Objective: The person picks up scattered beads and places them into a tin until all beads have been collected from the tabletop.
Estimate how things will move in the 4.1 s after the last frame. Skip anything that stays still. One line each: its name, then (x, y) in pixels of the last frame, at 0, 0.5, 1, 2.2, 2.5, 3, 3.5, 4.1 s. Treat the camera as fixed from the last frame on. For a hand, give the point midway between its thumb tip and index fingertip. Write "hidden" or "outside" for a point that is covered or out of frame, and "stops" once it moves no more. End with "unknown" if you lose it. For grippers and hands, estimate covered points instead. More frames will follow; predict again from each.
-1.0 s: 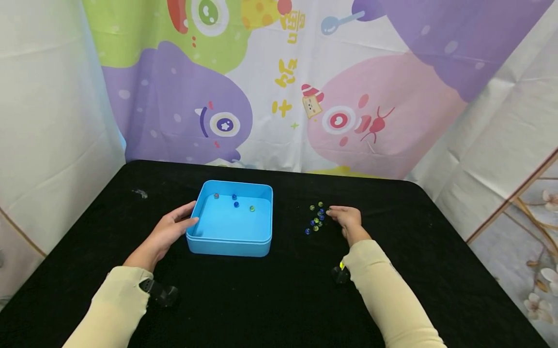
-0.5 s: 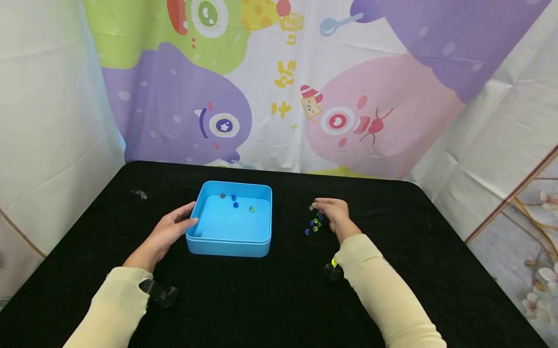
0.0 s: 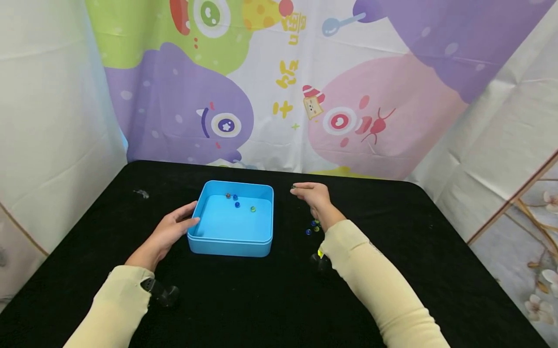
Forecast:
green glass bead: (294, 189) (257, 179) (238, 178) (213, 208) stops
right hand: (289, 187) (257, 180) (239, 178) (299, 192) (313, 197) (323, 195) (315, 198) (316, 200)

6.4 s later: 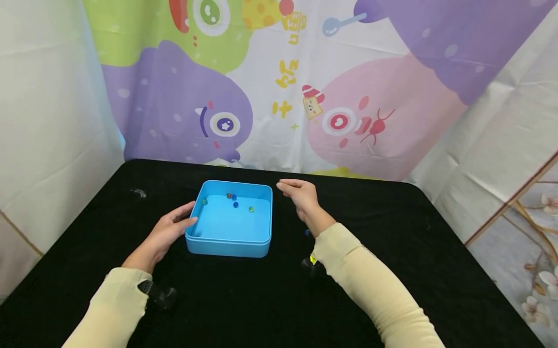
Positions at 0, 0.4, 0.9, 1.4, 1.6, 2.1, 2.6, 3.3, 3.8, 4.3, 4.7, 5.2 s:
yellow-green glass bead: (279, 185) (263, 185) (247, 179) (223, 196) stops
blue glass bead: (321, 212) (321, 212) (321, 212) (321, 212) (321, 212) (321, 212) (321, 212) (321, 212) (321, 212) (321, 210) (315, 204) (296, 196)
right hand: (277, 182) (262, 182) (246, 177) (245, 173) (259, 175) (290, 183) (313, 193) (318, 201) (315, 209) (316, 205) (310, 200) (291, 194)

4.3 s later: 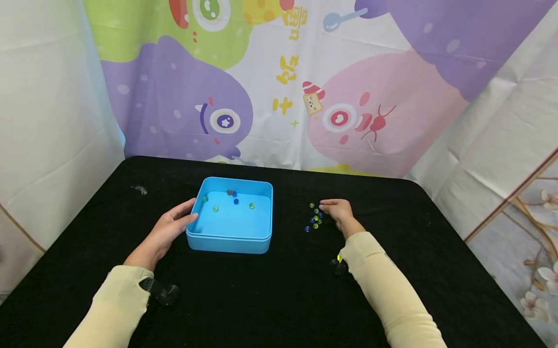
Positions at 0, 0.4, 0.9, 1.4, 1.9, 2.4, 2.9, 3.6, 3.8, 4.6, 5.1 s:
blue glass bead: (321, 207) (315, 200) (296, 193) (277, 177) (254, 171) (219, 192) stops
right hand: (316, 202) (310, 197) (292, 191) (273, 177) (253, 170) (252, 170) (278, 178) (312, 193) (316, 196) (316, 213) (316, 212)

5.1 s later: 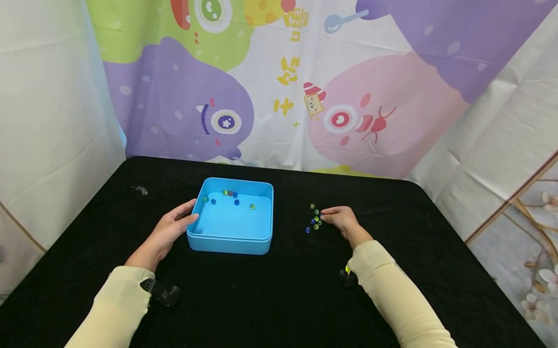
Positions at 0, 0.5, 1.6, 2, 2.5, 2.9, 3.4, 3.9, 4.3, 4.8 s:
blue glass bead: (322, 215) (324, 212) (305, 196) (292, 184) (269, 173) (253, 175) (201, 221) stops
right hand: (316, 213) (317, 208) (300, 192) (288, 182) (266, 171) (251, 173) (251, 172) (274, 176) (294, 185) (310, 201)

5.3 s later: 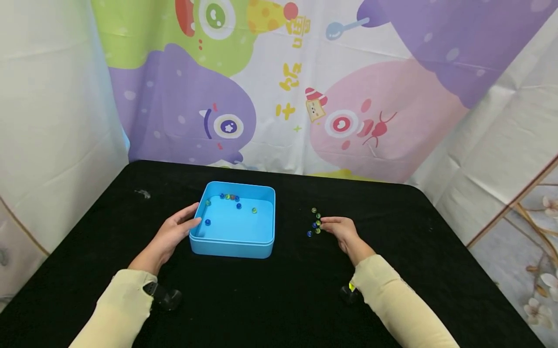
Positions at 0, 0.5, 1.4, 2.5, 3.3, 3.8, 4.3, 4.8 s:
green glass bead: (321, 226) (320, 227) (315, 209) (287, 184) (256, 179) (236, 201) stops
right hand: (316, 219) (316, 225) (312, 205) (283, 183) (255, 178) (256, 178) (277, 187) (301, 201)

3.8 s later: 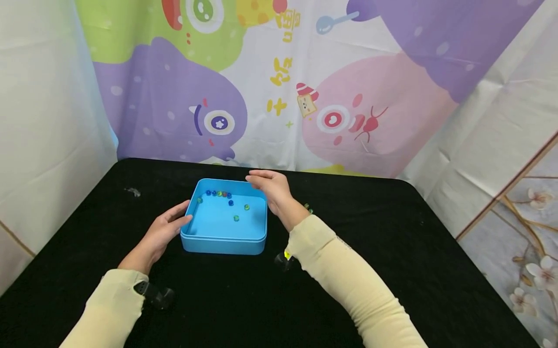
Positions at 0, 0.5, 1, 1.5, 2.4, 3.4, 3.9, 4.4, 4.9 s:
yellow-green glass bead: (309, 226) (309, 226) (309, 226) (309, 226) (307, 227) (299, 203) (286, 191) (268, 179) (251, 172)
right hand: (247, 174) (269, 184) (293, 198) (305, 214) (302, 223) (295, 200) (283, 189) (266, 178) (251, 171)

